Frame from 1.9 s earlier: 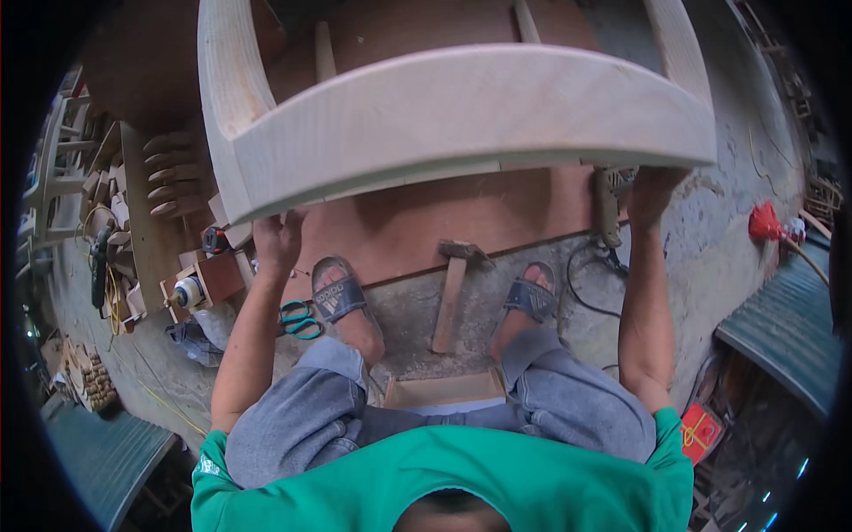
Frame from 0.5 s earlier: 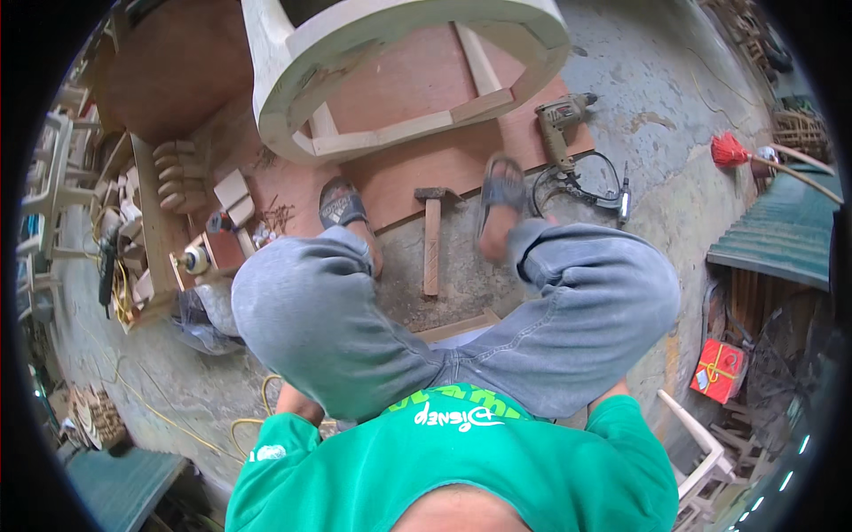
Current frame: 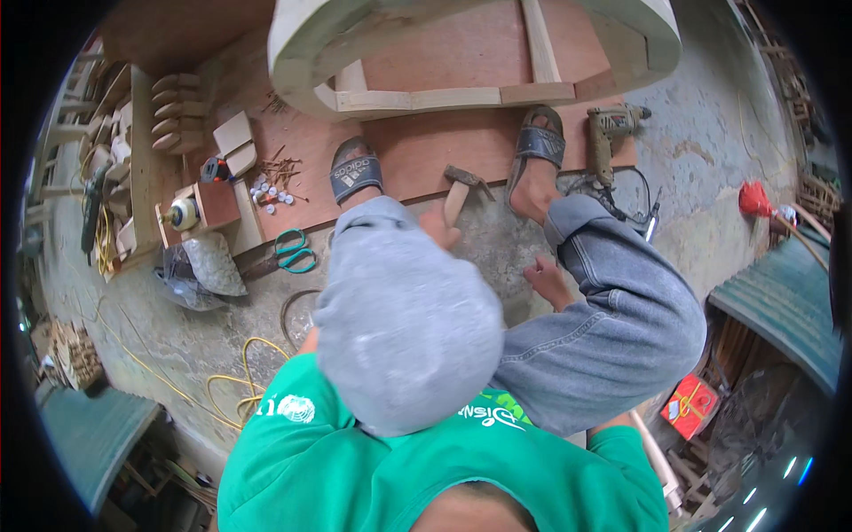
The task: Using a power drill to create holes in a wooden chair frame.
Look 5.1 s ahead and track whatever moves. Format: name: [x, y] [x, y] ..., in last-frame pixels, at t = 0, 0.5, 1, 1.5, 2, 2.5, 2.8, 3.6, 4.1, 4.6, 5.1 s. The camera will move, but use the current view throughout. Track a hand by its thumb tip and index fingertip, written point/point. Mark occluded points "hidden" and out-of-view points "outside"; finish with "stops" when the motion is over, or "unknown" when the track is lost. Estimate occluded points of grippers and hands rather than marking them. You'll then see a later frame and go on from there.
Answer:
wooden-handled claw hammer: [457, 197] [448, 240] [330, 320] [252, 361] [247, 358] [256, 353] [252, 355] [272, 341] [224, 323] stops
left hand: [448, 224]/[440, 206] [432, 269]/[433, 248] [344, 328]/[336, 306] [262, 356]/[270, 324] [246, 349]/[270, 309] [260, 346]/[275, 310] [254, 354]/[276, 314] [256, 323]/[260, 323] [308, 294]/[316, 295] [233, 288]/[242, 273] unknown
right hand: [530, 269]/[535, 271] [532, 261]/[537, 264] [536, 255]/[541, 258] [532, 209]/[537, 211] [534, 209]/[539, 211] [536, 207]/[540, 207] [538, 212]/[542, 213] [547, 229]/[550, 228] [560, 245]/[563, 244] [587, 248]/[590, 249] [588, 166]/[601, 155]

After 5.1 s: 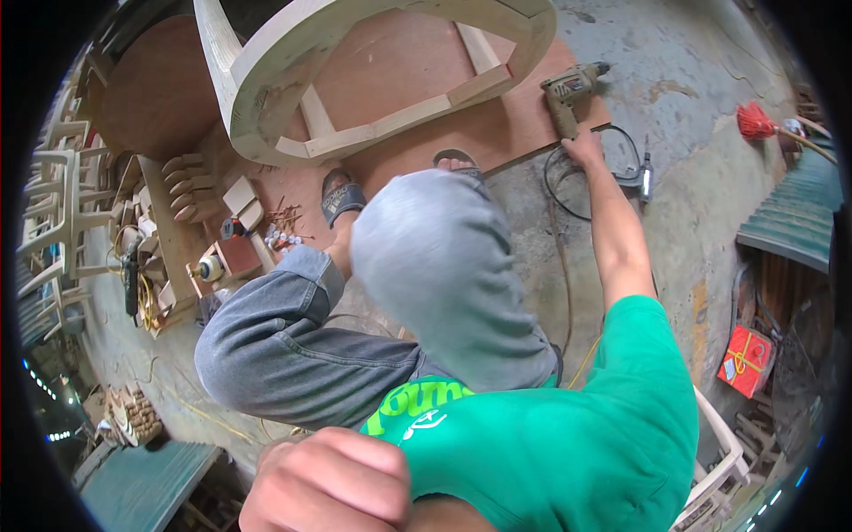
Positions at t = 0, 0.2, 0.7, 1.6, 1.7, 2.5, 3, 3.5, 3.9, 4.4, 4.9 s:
olive-green corded power drill: [568, 93] [568, 91] [570, 85] [400, 118] [368, 109] [382, 110] [381, 107] [380, 79] [392, 62] [420, 59] [407, 63]
left hand: outside outside outside [396, 158]/[434, 174] [372, 125]/[435, 131] [383, 101]/[421, 101] [378, 95]/[418, 96] [289, 189]/[300, 192] [208, 169]/[209, 143] [188, 175]/[202, 148] [191, 177]/[194, 152]
right hand: [565, 139]/[576, 125] [555, 134]/[571, 119] [571, 125]/[574, 101] [537, 205]/[524, 160] [519, 196]/[503, 154] [472, 124]/[483, 100] [468, 120]/[477, 96] [435, 101]/[438, 76] [423, 101]/[412, 69] [424, 103]/[420, 71] [428, 104]/[425, 61]

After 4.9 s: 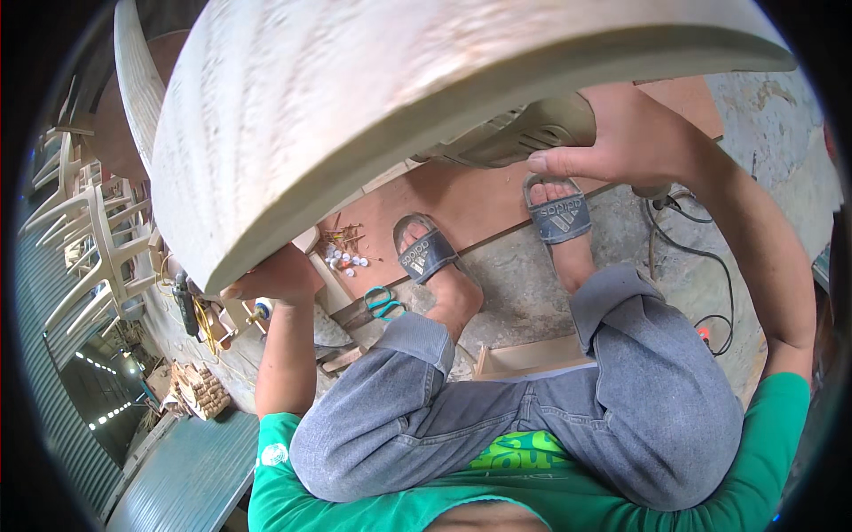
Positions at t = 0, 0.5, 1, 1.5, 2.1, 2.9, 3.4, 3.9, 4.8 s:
wooden chair frame: [426, 86] [431, 95] [439, 99] [421, 59] [455, 49] stops
olive-green corded power drill: [526, 136] [540, 140] [542, 145] [496, 123] [543, 127] [540, 134] [518, 134] [540, 132] [539, 131]
left hand: [215, 292]/[212, 220] [214, 295]/[216, 220] [214, 280]/[221, 214] [239, 260]/[263, 187] [460, 197]/[489, 199] [436, 121]/[494, 98] [422, 130]/[478, 104] [437, 126]/[486, 105] [422, 131]/[493, 111]
right hand: [542, 164]/[527, 74] [548, 169]/[529, 81] [540, 175]/[511, 92] [536, 158]/[505, 93] [571, 154]/[566, 118] [580, 162]/[592, 140] [550, 162]/[557, 121] [577, 158]/[586, 146] [604, 179]/[601, 125]

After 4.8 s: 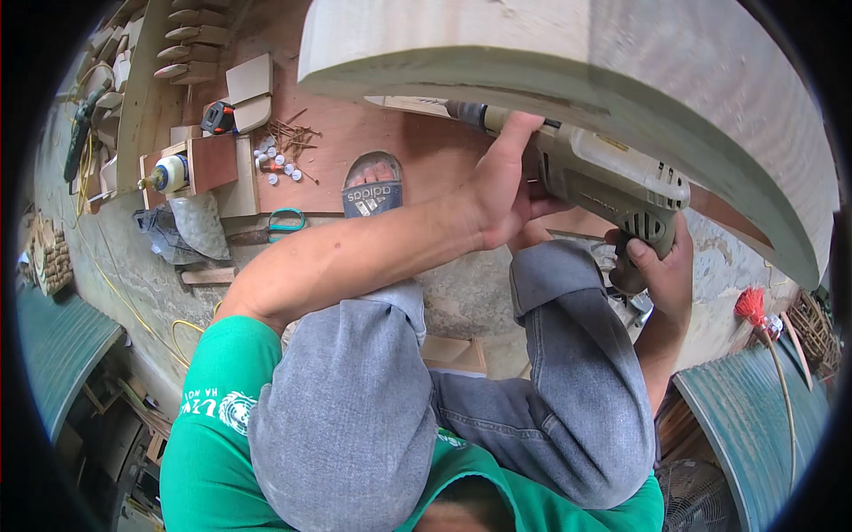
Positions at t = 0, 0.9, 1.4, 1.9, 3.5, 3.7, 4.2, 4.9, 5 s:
olive-green corded power drill: [606, 176] [582, 160] [567, 152] [567, 153] [646, 199] [617, 184] [597, 164] [570, 149] [564, 143]
left hand: [532, 101]/[576, 131] [517, 95]/[559, 120] [499, 93]/[539, 113] [498, 95]/[535, 113] [578, 118]/[611, 149] [536, 106]/[593, 138] [515, 94]/[572, 120] [489, 94]/[551, 102] [489, 98]/[550, 103]
right hand: [627, 239]/[634, 201] [601, 214]/[608, 185] [586, 205]/[591, 169] [582, 202]/[587, 163] [652, 252]/[661, 211] [632, 253]/[646, 212] [616, 224]/[637, 174] [582, 221]/[609, 162] [581, 215]/[609, 154]

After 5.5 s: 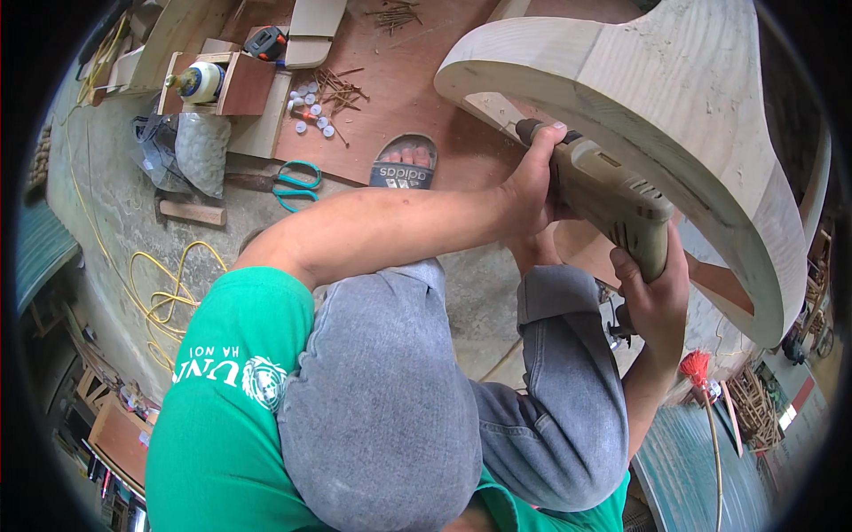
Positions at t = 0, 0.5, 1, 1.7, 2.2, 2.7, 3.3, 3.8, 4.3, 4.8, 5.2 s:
olive-green corded power drill: [610, 193] [612, 201] [629, 219] [627, 204] [615, 194] [616, 198] [626, 214] [616, 281] [565, 275] [521, 269] [522, 262]
blue pen: hidden hidden hidden hidden hidden hidden hidden hidden hidden [584, 182] [570, 201]
left hand: [559, 125]/[600, 147] [560, 132]/[603, 155] [587, 143]/[617, 167] [578, 124]/[614, 150] [560, 120]/[602, 142] [559, 122]/[597, 148] [581, 133]/[615, 165] [607, 203]/[619, 234] [566, 212]/[575, 232] [525, 232]/[539, 228] [527, 239]/[538, 226]
right hand: [615, 250]/[640, 215] [615, 257]/[638, 227] [638, 284]/[660, 256] [641, 247]/[655, 226] [622, 233]/[649, 200] [626, 238]/[646, 203] [635, 274]/[660, 233] unknown

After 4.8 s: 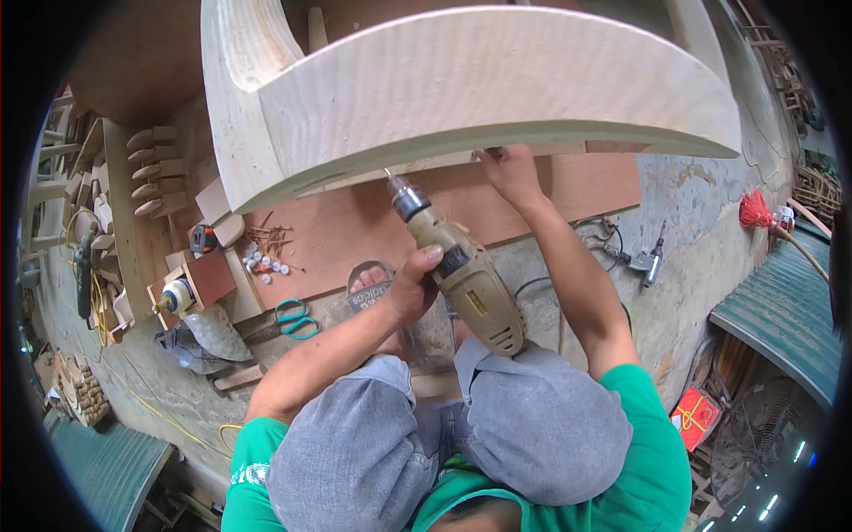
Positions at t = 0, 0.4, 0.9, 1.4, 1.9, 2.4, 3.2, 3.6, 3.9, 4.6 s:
olive-green corded power drill: [466, 279] [460, 274] [450, 289] [448, 293] [444, 287] [445, 288] [446, 283] [454, 286] [467, 278] [478, 289]
blue pen: [490, 154] [490, 181] hidden hidden hidden [448, 174] [522, 197] [602, 241] [788, 314] hidden
left hand: [435, 252]/[465, 231] [437, 257]/[463, 231] [419, 257]/[453, 237] [416, 252]/[450, 240] [417, 251]/[450, 241] [419, 249]/[449, 241] [419, 241]/[451, 242] [429, 235]/[455, 241] [445, 231]/[468, 241] [460, 242]/[484, 250]
right hand: [484, 151]/[488, 148] [487, 161]/[488, 137] [445, 146]/[437, 152] [417, 166]/[410, 166] [420, 166]/[413, 168] [418, 162]/[409, 161] [504, 193]/[497, 204] [634, 220]/[608, 230] [796, 356]/[786, 337] [666, 352]/[690, 320]

